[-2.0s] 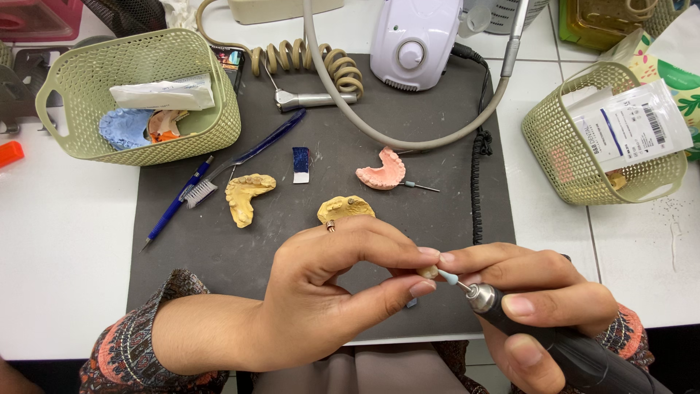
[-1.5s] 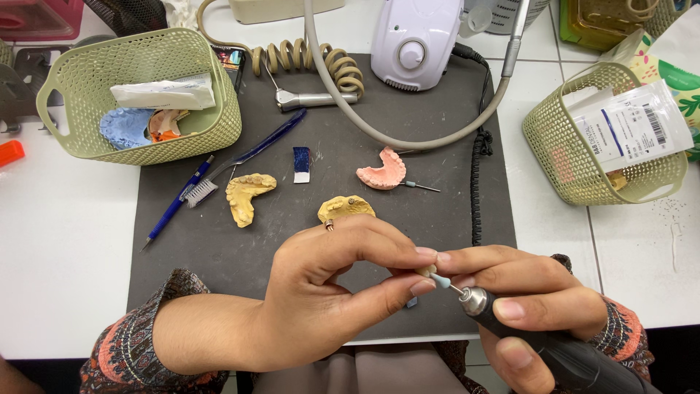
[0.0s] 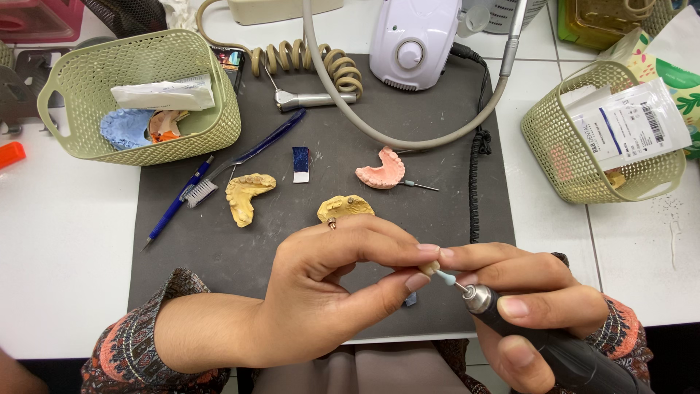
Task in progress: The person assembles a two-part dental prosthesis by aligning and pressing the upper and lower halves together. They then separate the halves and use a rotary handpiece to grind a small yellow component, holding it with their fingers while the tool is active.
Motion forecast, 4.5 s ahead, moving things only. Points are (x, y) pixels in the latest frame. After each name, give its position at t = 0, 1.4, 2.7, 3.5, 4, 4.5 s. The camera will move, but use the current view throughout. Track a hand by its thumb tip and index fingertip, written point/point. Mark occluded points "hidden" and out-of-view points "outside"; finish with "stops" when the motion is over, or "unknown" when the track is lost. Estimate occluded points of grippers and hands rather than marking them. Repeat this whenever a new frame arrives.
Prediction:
black rotary handpiece: (552, 345) (543, 338) (542, 336) (538, 336) (540, 336) (545, 334)
small yellowish dental crown: (430, 267) (428, 252) stops
left hand: (415, 284)/(426, 253) (412, 270)/(420, 246) stops
right hand: (514, 329)/(514, 294) (505, 321)/(505, 288) (498, 315)/(499, 281) (502, 315)/(504, 283) (487, 316)/(486, 286) (508, 322)/(509, 286)

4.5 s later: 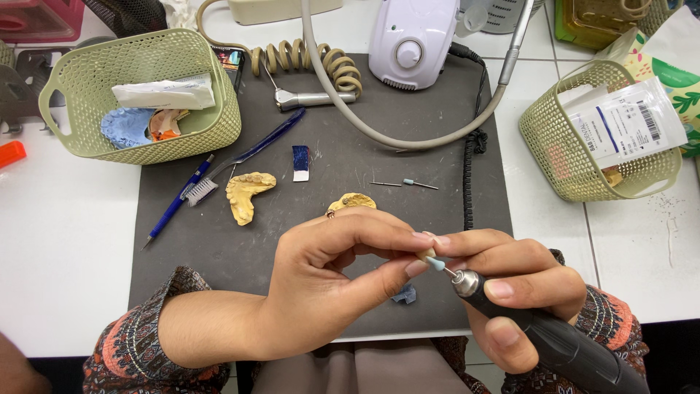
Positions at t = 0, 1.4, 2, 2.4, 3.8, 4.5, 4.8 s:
black rotary handpiece: (544, 332) (543, 333) (536, 338) stops
right hand: (507, 320)/(508, 284) (508, 317)/(509, 284) (502, 318)/(507, 286) (500, 318)/(505, 287) (492, 314)/(498, 284) (499, 319)/(503, 287) (498, 317)/(503, 285)

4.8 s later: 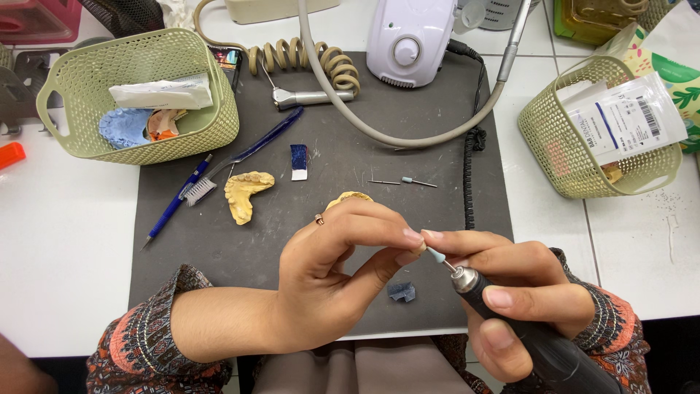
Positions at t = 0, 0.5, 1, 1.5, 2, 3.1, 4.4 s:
black rotary handpiece: (532, 337) (530, 338) (530, 337) (568, 323) (540, 339) (529, 353) (529, 342)
small yellowish dental crown: (420, 247) (421, 250) (422, 244) (409, 244) (404, 245) (419, 248) (423, 249)
left hand: (413, 256)/(407, 241) (409, 263)/(407, 245) (409, 262)/(405, 242) (396, 257)/(398, 232) (391, 261)/(401, 231) (409, 261)/(405, 247) (408, 264)/(410, 244)
right hand: (497, 314)/(502, 283) (497, 318)/(504, 287) (492, 316)/(498, 288) (548, 306)/(538, 256) (517, 322)/(512, 278) (483, 323)/(497, 300) (517, 337)/(532, 306)

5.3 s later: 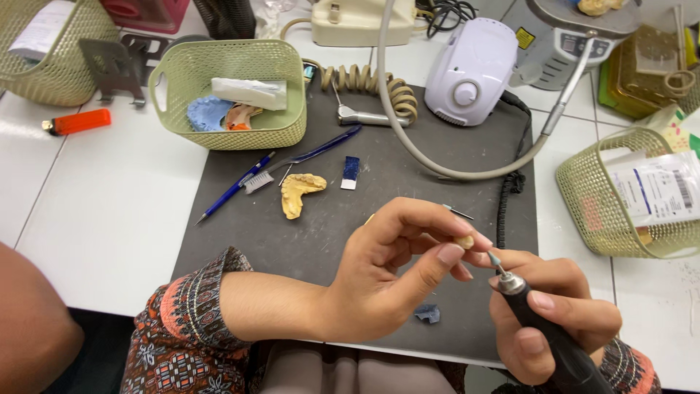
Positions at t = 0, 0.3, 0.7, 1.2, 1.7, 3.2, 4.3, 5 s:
black rotary handpiece: (553, 339) (563, 357) (567, 365) (577, 360) (577, 361) (557, 328) (492, 268) (465, 262)
small yellowish dental crown: (465, 242) (468, 249) (477, 267) (478, 271) (479, 271) (467, 233) hidden hidden
left hand: (448, 260)/(452, 237) (456, 267)/(466, 236) (462, 279)/(473, 255) (467, 287)/(469, 256) (463, 281)/(471, 259) (455, 246)/(470, 221) (389, 210)/(393, 195) (366, 180)/(369, 169)
right hand: (552, 348)/(564, 309) (550, 346)/(564, 315) (518, 342)/(532, 315) (546, 337)/(553, 305) (543, 345)/(548, 311) (535, 313)/(542, 285) (464, 227)/(472, 214) (430, 226)/(438, 213)

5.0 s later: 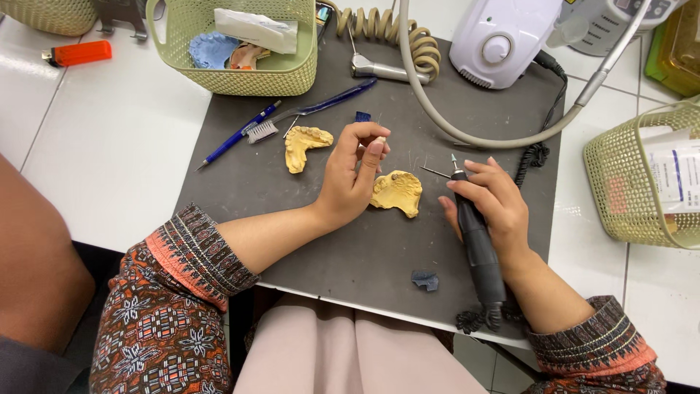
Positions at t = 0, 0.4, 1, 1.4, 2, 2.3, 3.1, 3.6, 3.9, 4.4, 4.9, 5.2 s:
black rotary handpiece: (478, 243) (444, 230) (440, 225) (441, 234) stops
left hand: (380, 146)/(384, 135) (416, 291)/(435, 292) (414, 280)/(434, 280) (404, 187)/(407, 170) (396, 177)/(398, 161) (397, 179)/(399, 163) (399, 180)/(401, 163) (399, 182)/(399, 164) (400, 181)/(395, 165) (400, 180)/(393, 163) (401, 185)/(396, 167) (384, 160)/(381, 142)
right hand: (445, 203)/(455, 189) (467, 197)/(444, 178) (463, 197)/(443, 174) (460, 193)/(441, 169) (462, 201)/(440, 181) (462, 195)/(452, 166) (461, 195)/(458, 164) (461, 194)/(459, 164) (461, 195)/(461, 164) (462, 197)/(461, 165) (463, 199)/(462, 166) (462, 201)/(459, 173)

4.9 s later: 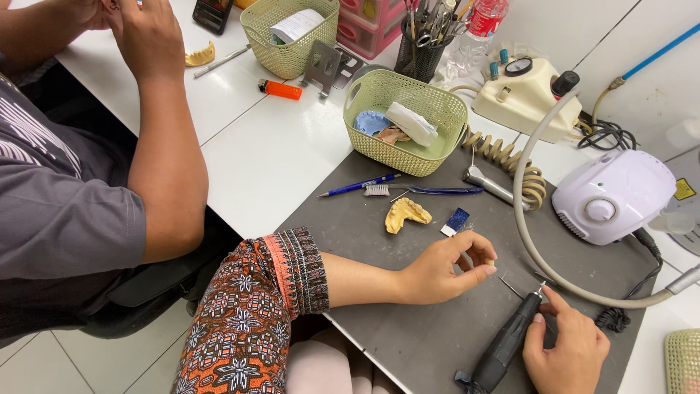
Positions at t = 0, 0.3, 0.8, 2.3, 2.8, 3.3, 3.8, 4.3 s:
left hand: (490, 273)/(490, 257) (484, 246)/(486, 231) (474, 233)/(476, 233) (488, 265)/(492, 261) (486, 264)/(488, 261) (485, 260)/(484, 251) (484, 261)/(484, 249) (485, 261)/(489, 245)
right hand: (536, 318)/(546, 287) (535, 319)/(541, 291) (535, 319)/(536, 294) stops

